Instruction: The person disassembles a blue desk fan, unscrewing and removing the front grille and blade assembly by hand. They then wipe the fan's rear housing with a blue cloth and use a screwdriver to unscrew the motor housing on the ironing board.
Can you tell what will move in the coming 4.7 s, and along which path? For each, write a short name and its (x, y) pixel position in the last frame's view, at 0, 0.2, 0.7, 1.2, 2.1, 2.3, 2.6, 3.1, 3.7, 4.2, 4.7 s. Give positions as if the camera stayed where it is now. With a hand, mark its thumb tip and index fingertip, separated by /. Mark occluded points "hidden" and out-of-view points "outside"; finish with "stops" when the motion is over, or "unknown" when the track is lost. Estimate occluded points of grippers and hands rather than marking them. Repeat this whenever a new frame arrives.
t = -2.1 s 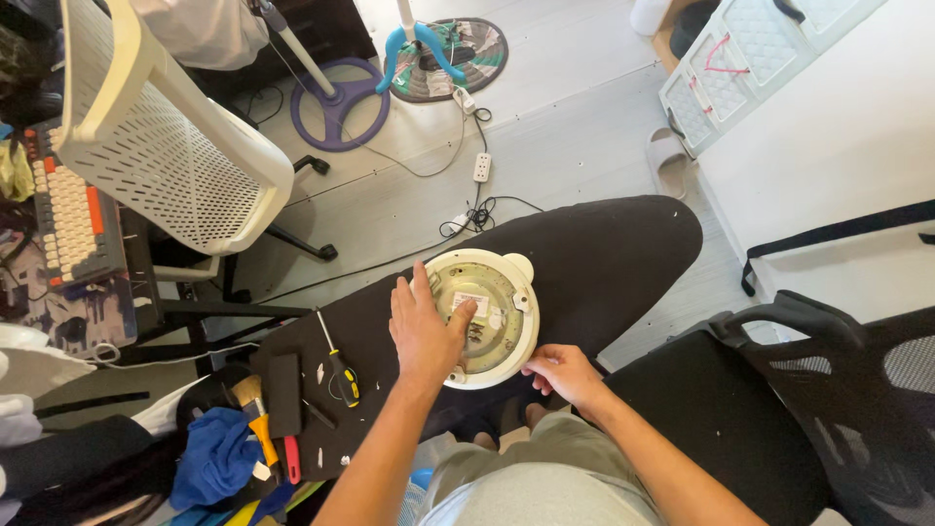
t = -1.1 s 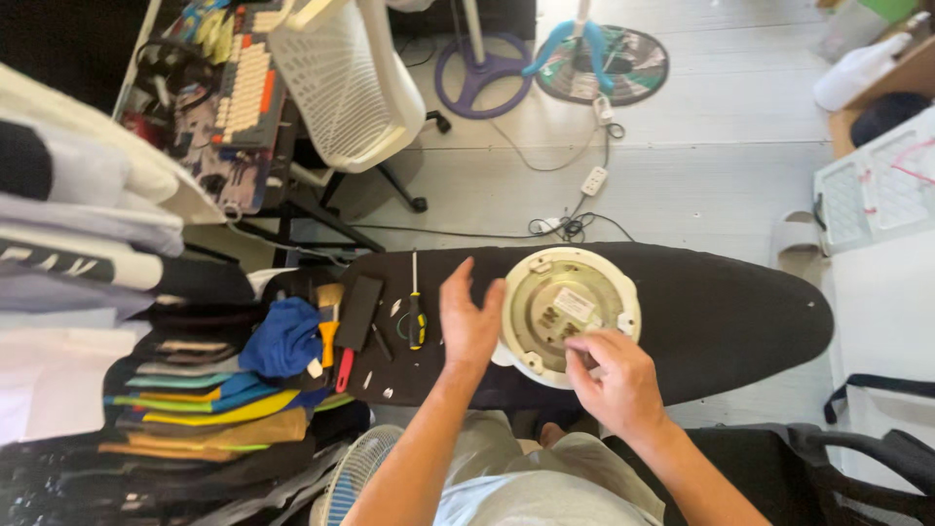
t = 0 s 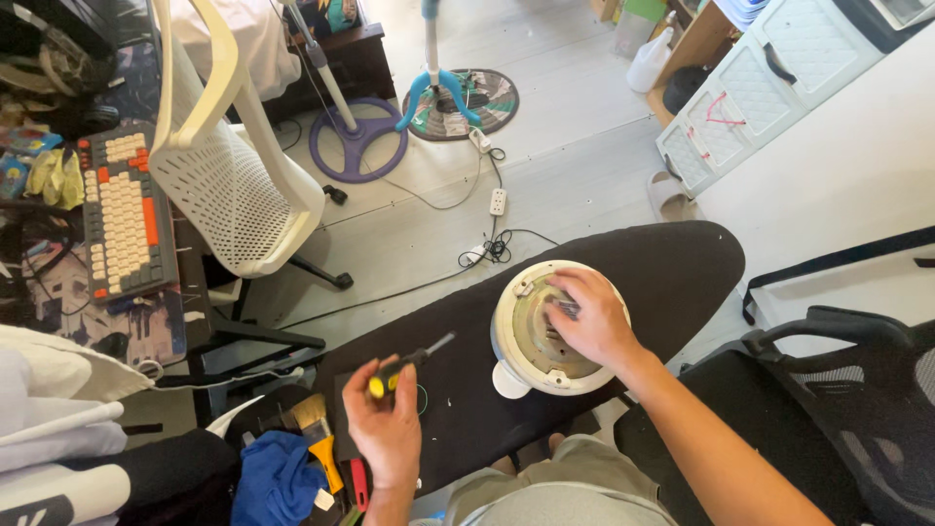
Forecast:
black and yellow screwdriver: (394, 376) (428, 310) (477, 277) (494, 271) (545, 251) (545, 247) (543, 235) hidden hidden hidden (539, 237)
left hand: (407, 372)/(375, 361) (441, 314)/(414, 294) (501, 280)/(471, 252) (521, 274)/(489, 247) (552, 263)/(556, 228) (561, 249)/(549, 225) (562, 240)/(536, 200) (569, 237)/(540, 205) (579, 244)/(552, 206) (572, 254)/(564, 208) (566, 237)/(556, 197)
right hand: (550, 308)/(552, 281) (530, 303)/(529, 268) (529, 308)/(527, 278) (527, 308)/(525, 276) (513, 282)/(514, 273) (516, 273)/(523, 273) (515, 270)/(524, 275) (523, 269)/(524, 266) (526, 272)/(530, 269) (522, 274)/(530, 270) (518, 277)/(530, 272)

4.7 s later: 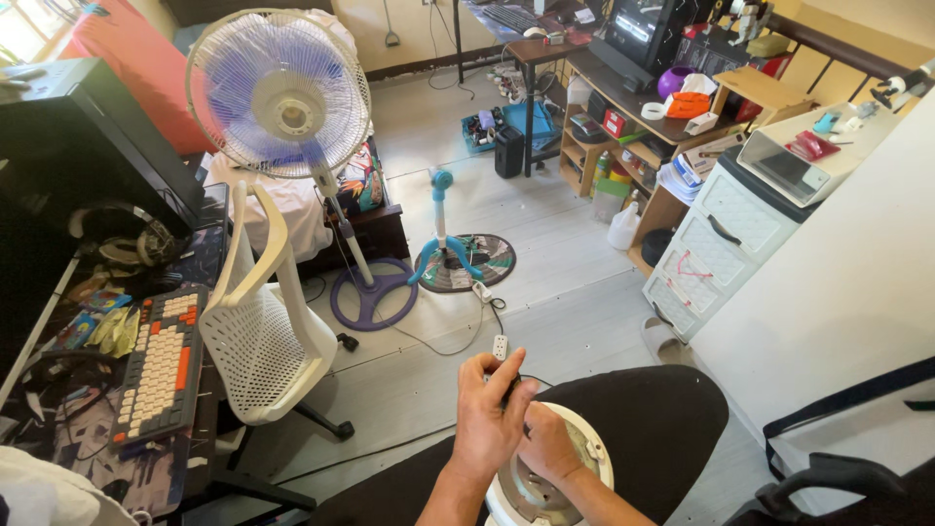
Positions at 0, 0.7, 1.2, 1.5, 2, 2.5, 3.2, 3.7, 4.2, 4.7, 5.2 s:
left hand: (533, 386)/(521, 352) (521, 382)/(512, 352) (520, 381)/(510, 354) (509, 381)/(508, 349) (522, 384)/(505, 353) (528, 393)/(515, 365) (531, 400)/(522, 362) (515, 405)/(502, 368) (515, 399)/(509, 363) (530, 406)/(518, 371) (521, 405)/(508, 364)
right hand: (505, 425)/(516, 420) (501, 425)/(507, 414) (504, 420)/(507, 417) (505, 420)/(504, 411) (497, 433)/(503, 414) (498, 433)/(505, 416) (548, 417)/(539, 393) (594, 446)/(590, 431) (595, 467)/(590, 441) stops

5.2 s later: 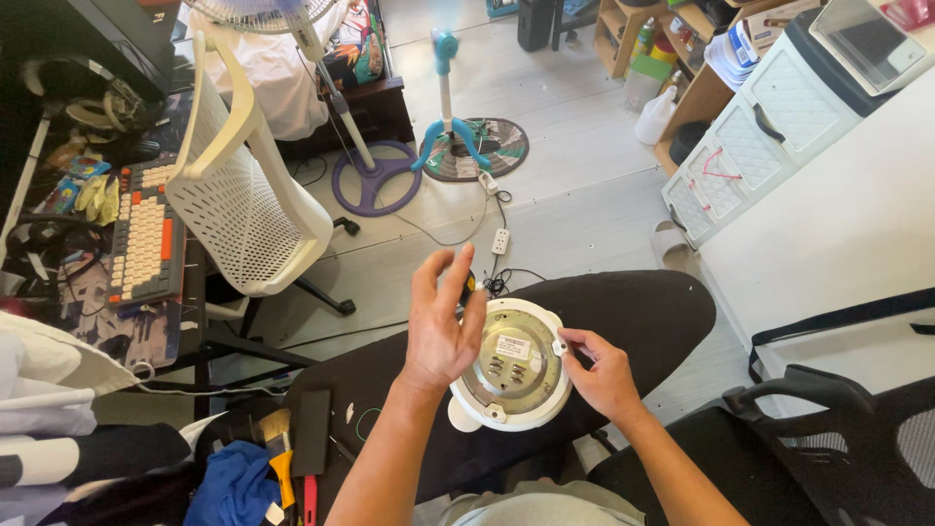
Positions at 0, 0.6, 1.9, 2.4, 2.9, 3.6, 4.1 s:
black and yellow screwdriver: (467, 286) (465, 283) (468, 290) (462, 287) (548, 308) (582, 326) (588, 320)
left hand: (480, 293)/(467, 249) (492, 301)/(482, 260) (477, 298)/(466, 259) (481, 293)/(457, 253) (560, 323)/(551, 276) (571, 341)/(604, 303) (586, 336)/(605, 294)
right hand: (564, 355)/(561, 332) (563, 355)/(561, 332) (476, 318)/(476, 320) (516, 302)/(504, 291) (562, 367)/(560, 338) (563, 348)/(565, 339) (563, 346)/(567, 340)

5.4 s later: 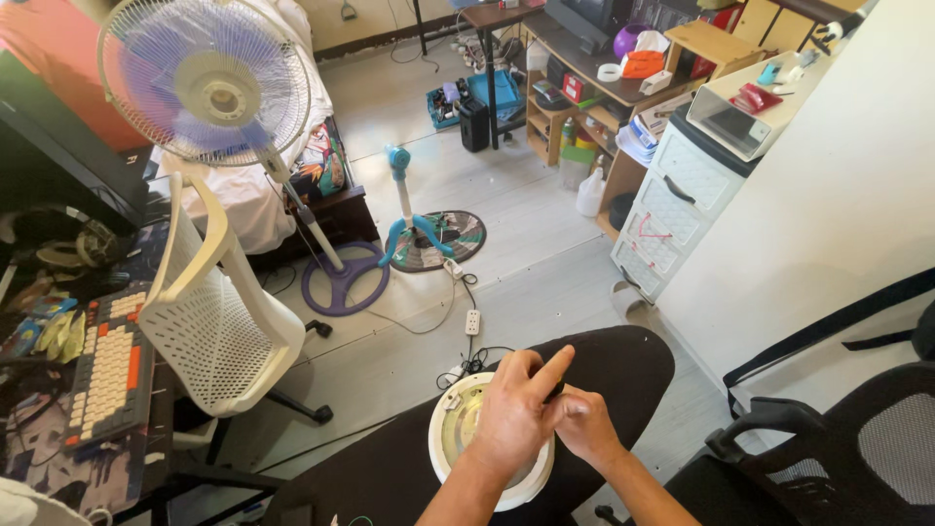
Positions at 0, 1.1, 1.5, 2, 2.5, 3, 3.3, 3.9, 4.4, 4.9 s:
black and yellow screwdriver: (554, 390) (553, 377) (547, 379) (553, 379) (545, 365) (544, 367) (554, 367) (552, 373) stops
left hand: (570, 405)/(567, 353) (560, 380)/(564, 348) (563, 381)/(562, 348) (556, 381)/(566, 349) (542, 382)/(544, 348) (568, 386)/(545, 349) (561, 384)/(554, 343) (573, 392)/(564, 348) (566, 400)/(561, 354) (565, 393)/(557, 349)
right hand: (544, 403)/(545, 398) (550, 397)/(549, 392) (551, 398)/(552, 389) (548, 399)/(548, 400) (544, 399)/(548, 399) (545, 397)/(558, 398) (549, 405)/(550, 405) (551, 410)/(550, 406) (546, 408)/(545, 399) (552, 435)/(547, 422)

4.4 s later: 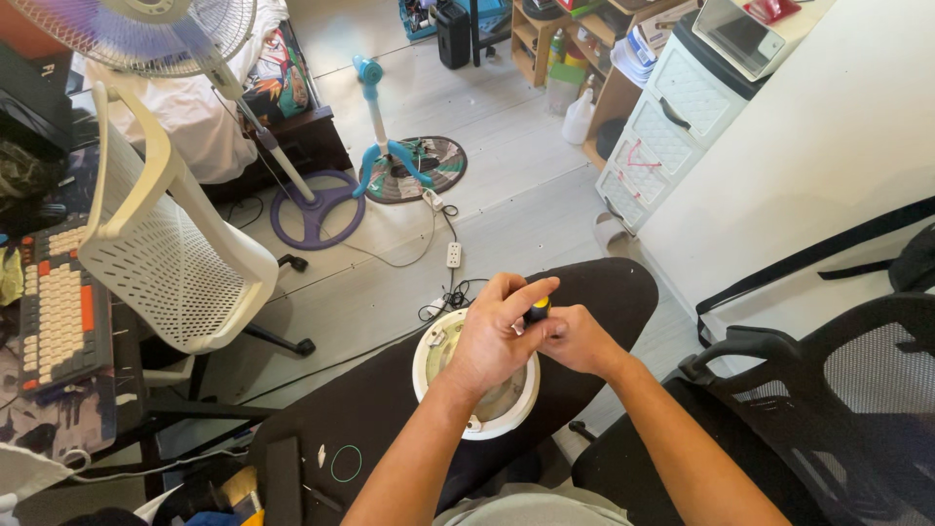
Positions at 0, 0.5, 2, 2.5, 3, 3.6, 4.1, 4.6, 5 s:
black and yellow screwdriver: (536, 310) (537, 308) (318, 520) outside (337, 403) (423, 405) (476, 418) stops
left hand: (556, 331)/(552, 284) (556, 324)/(550, 279) outside/(301, 501) outside/(301, 521) (325, 404)/(311, 375) (428, 414)/(424, 382) (485, 432)/(487, 392) (489, 440)/(488, 396) (486, 453)/(483, 403)
right hand: (532, 337)/(530, 329) (536, 363)/(532, 350) (347, 449)/(349, 445) (344, 467)/(334, 447) (476, 393)/(477, 359) (473, 453)/(467, 425) (478, 434)/(468, 415) (482, 430)/(474, 419) (483, 434)/(475, 423)

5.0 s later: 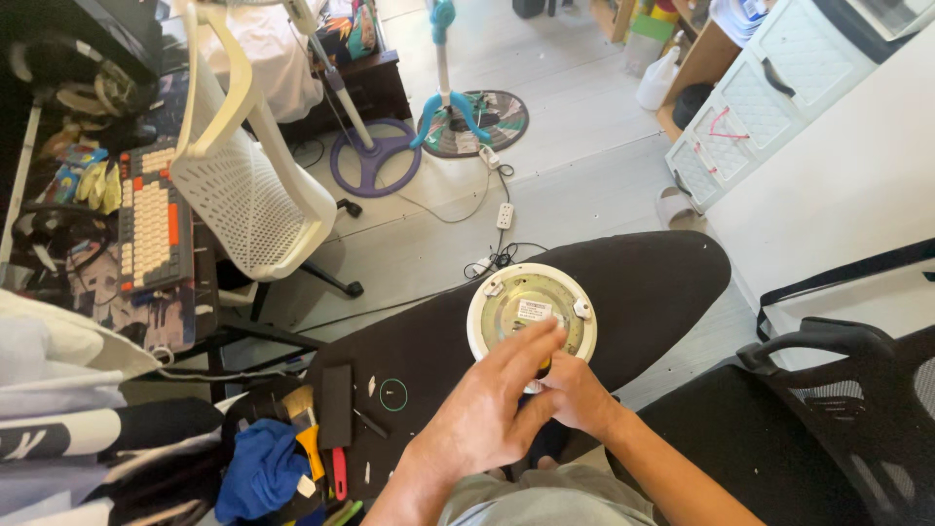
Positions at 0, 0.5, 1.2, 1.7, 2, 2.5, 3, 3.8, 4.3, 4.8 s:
left hand: (548, 400)/(551, 350) (558, 384)/(567, 347) (538, 394)/(549, 343) (547, 398)/(543, 347) (550, 387)/(562, 350) (544, 372)/(555, 337) (554, 377)/(557, 342) (540, 362)/(550, 339) (540, 365)/(548, 338) (555, 368)/(556, 343)
right hand: (533, 388)/(527, 376) (531, 379)/(529, 368) (529, 381)/(530, 376) (525, 384)/(531, 376) (535, 378)/(536, 374) (534, 375)/(532, 372) (528, 374)/(523, 363) (519, 365)/(517, 343) (515, 371)/(515, 355) (520, 364)/(520, 348)

